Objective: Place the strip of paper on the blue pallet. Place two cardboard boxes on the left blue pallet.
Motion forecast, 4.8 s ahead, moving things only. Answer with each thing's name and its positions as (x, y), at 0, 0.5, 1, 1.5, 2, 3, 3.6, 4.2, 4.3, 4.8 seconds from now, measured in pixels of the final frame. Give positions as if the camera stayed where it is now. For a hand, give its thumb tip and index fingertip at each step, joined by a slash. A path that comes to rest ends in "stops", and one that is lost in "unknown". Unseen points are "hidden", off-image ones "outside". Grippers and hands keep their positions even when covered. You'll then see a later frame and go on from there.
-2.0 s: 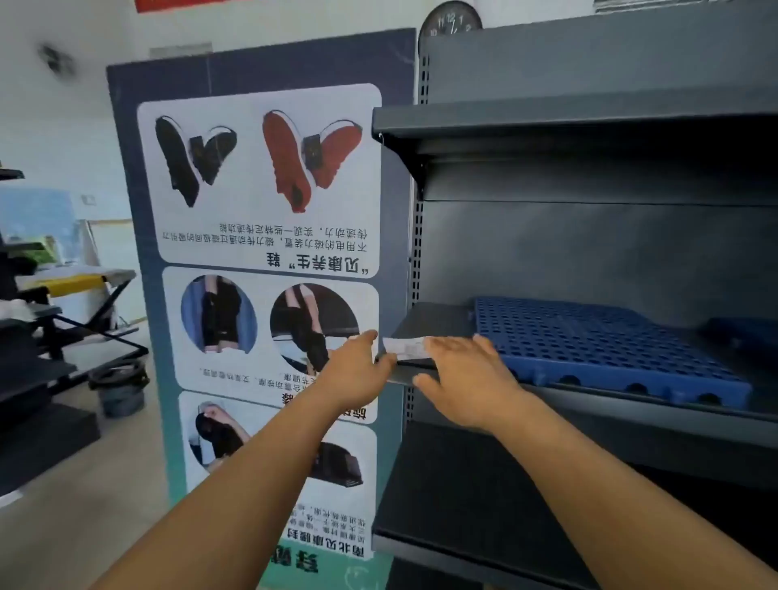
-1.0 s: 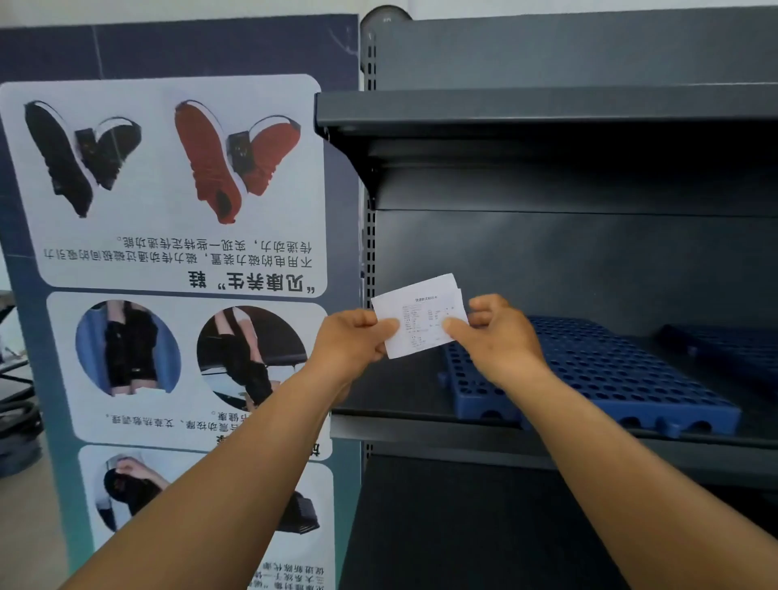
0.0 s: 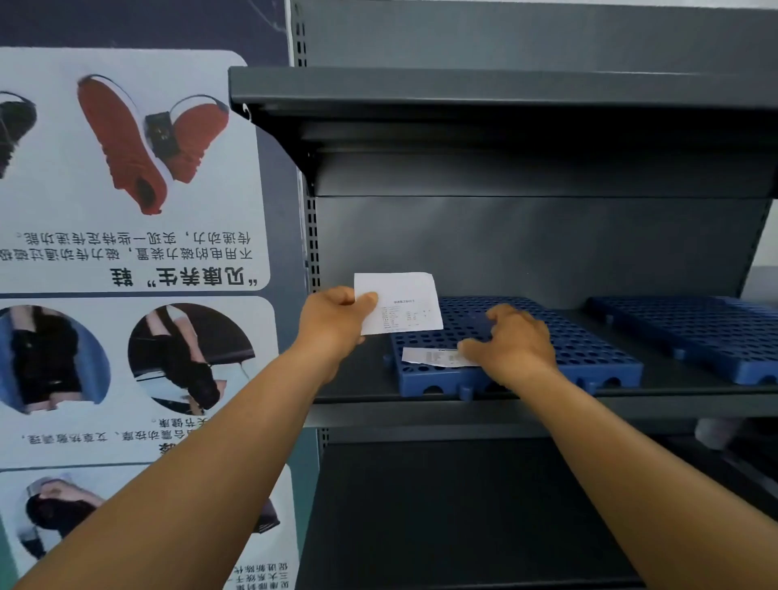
narrow white paper slip: (435, 356) (458, 356) stops
wide white paper slip: (397, 302) (523, 306) (706, 319) (727, 347) (727, 347) (700, 344) stops
left hand: (372, 289)/(376, 302) (504, 295)/(495, 290) (712, 315)/(709, 310) (735, 338)/(736, 356) (750, 318)/(730, 309) outside unknown
right hand: (461, 333)/(488, 311) (567, 297)/(569, 301) outside outside outside unknown

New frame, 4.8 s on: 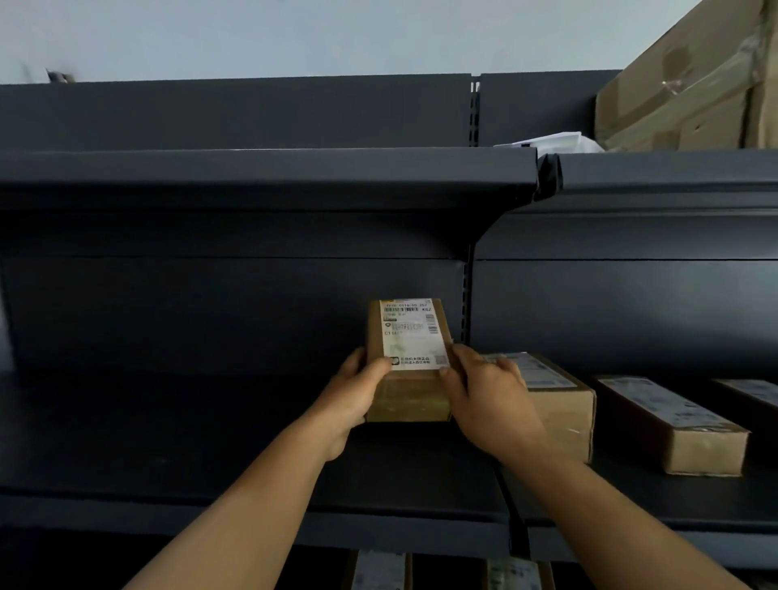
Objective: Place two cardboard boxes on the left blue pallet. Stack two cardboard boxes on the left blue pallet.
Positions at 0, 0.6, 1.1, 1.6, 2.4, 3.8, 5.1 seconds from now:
cardboard box with shiny tape: (408, 359) (443, 375) (404, 362) outside hidden hidden hidden
cardboard box with scribbled label: (547, 404) (539, 407) (492, 370) (212, 396) hidden hidden hidden
left hand: (392, 356)/(384, 345) (422, 372)/(421, 370) (376, 364)/(383, 361) outside unknown
right hand: (446, 358)/(450, 336) (549, 357)/(557, 388) (509, 352)/(511, 350) (273, 353)/(282, 351) unknown

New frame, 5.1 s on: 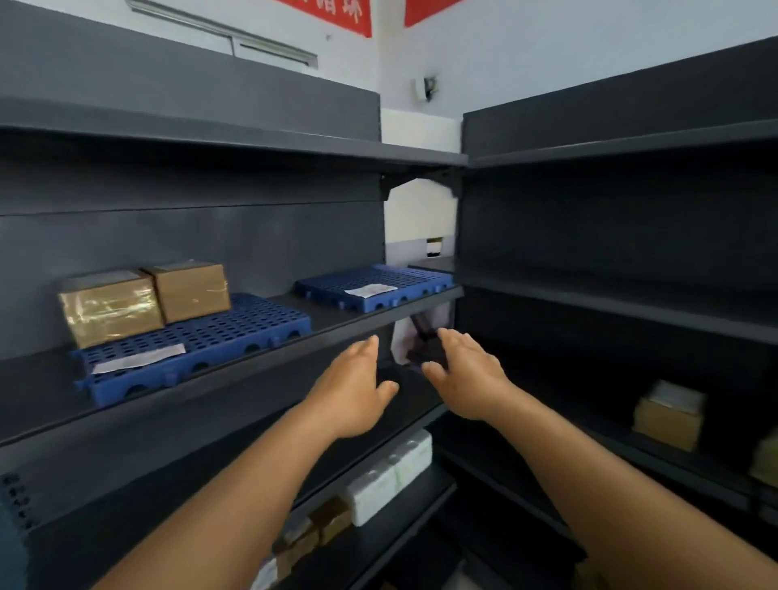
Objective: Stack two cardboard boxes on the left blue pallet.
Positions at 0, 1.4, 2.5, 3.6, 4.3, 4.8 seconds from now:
cardboard box with white label: (670, 415) (670, 415) (680, 419) (612, 402) (520, 387) (435, 328)
cardboard box with yellowish tape: (766, 460) (766, 460) outside (642, 425) (523, 378) (429, 311)
left hand: (398, 375)/(374, 324) outside (688, 407)/(658, 398) (611, 401)/(592, 394) (509, 395)/(472, 380) (405, 328)/(355, 317)
right hand: (424, 357)/(437, 331) outside outside (691, 407)/(690, 398) (600, 376)/(595, 360) (512, 297)/(501, 286)

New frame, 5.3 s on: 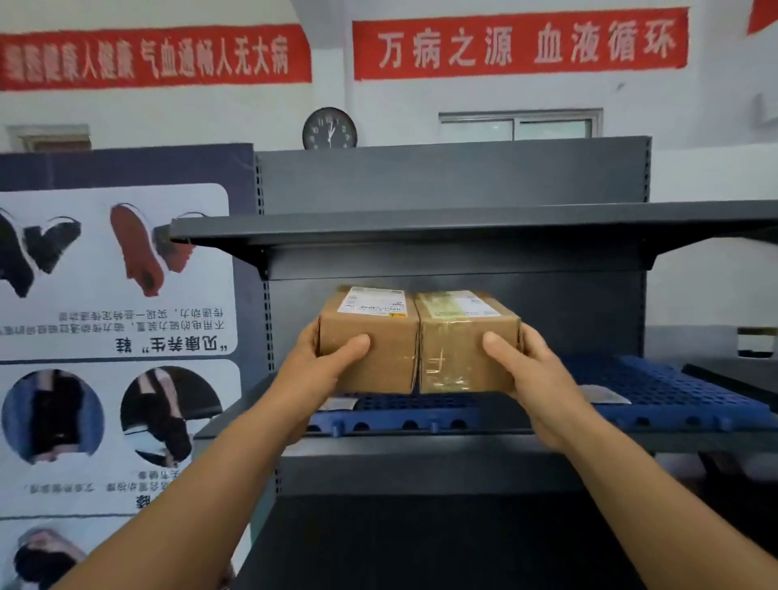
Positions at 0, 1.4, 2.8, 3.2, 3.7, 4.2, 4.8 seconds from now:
cardboard box with white label: (370, 339) (328, 304) (366, 307) stops
cardboard box with yellowish tape: (467, 341) (389, 304) hidden hidden hidden hidden hidden
left hand: (366, 333)/(342, 313) (315, 326)/(313, 313) outside outside unknown
right hand: (484, 334)/(492, 314) (399, 309)/(405, 297) outside unknown

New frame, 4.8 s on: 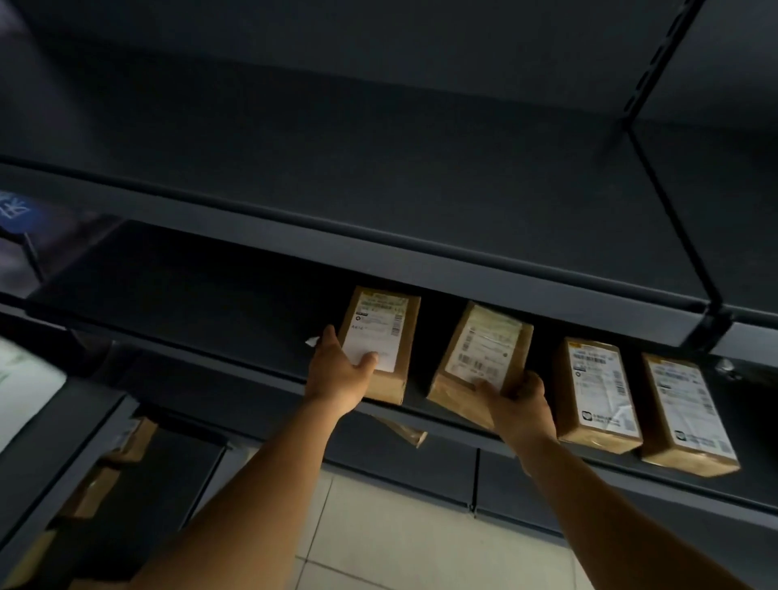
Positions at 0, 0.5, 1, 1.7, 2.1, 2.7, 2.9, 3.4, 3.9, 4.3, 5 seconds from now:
cardboard box with white label: (377, 343) (366, 357) (11, 543) hidden hidden hidden hidden hidden hidden hidden hidden
cardboard box with taped barcode label: (481, 362) (446, 361) (330, 420) hidden hidden hidden hidden hidden hidden hidden hidden
left hand: (375, 351)/(326, 323) (363, 367)/(341, 349) outside unknown
right hand: (474, 382)/(508, 376) (456, 385)/(465, 361) (367, 462)/(385, 385) unknown

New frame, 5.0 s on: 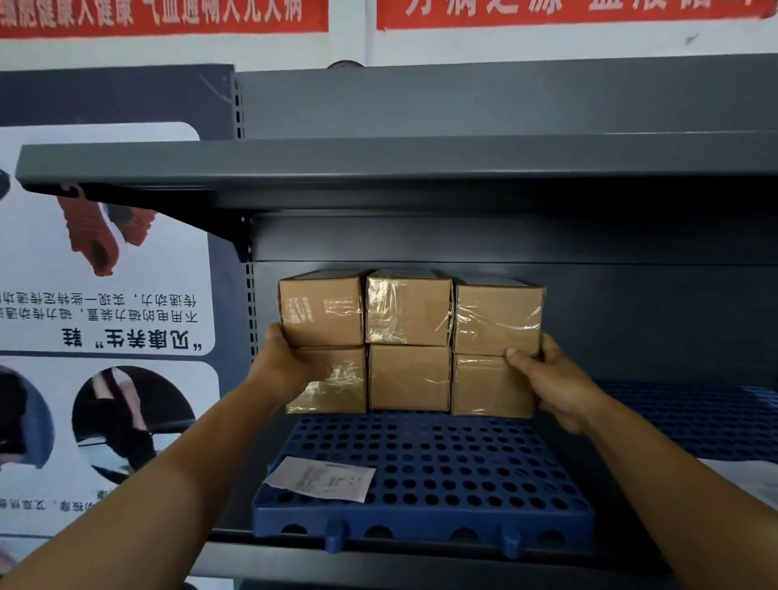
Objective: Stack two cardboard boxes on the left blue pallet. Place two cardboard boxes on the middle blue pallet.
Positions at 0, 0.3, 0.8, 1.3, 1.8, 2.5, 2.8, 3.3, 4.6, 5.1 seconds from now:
cardboard box with shiny tape: (328, 380) (330, 379) (330, 382) (315, 394) hidden hidden hidden hidden hidden hidden
left hand: (330, 371)/(300, 334) (331, 370)/(302, 336) (341, 378)/(271, 325) (563, 499)/(513, 387) unknown
right hand: (504, 348)/(514, 328) (506, 348)/(513, 329) (488, 359)/(532, 341) (593, 472)/(648, 403) unknown

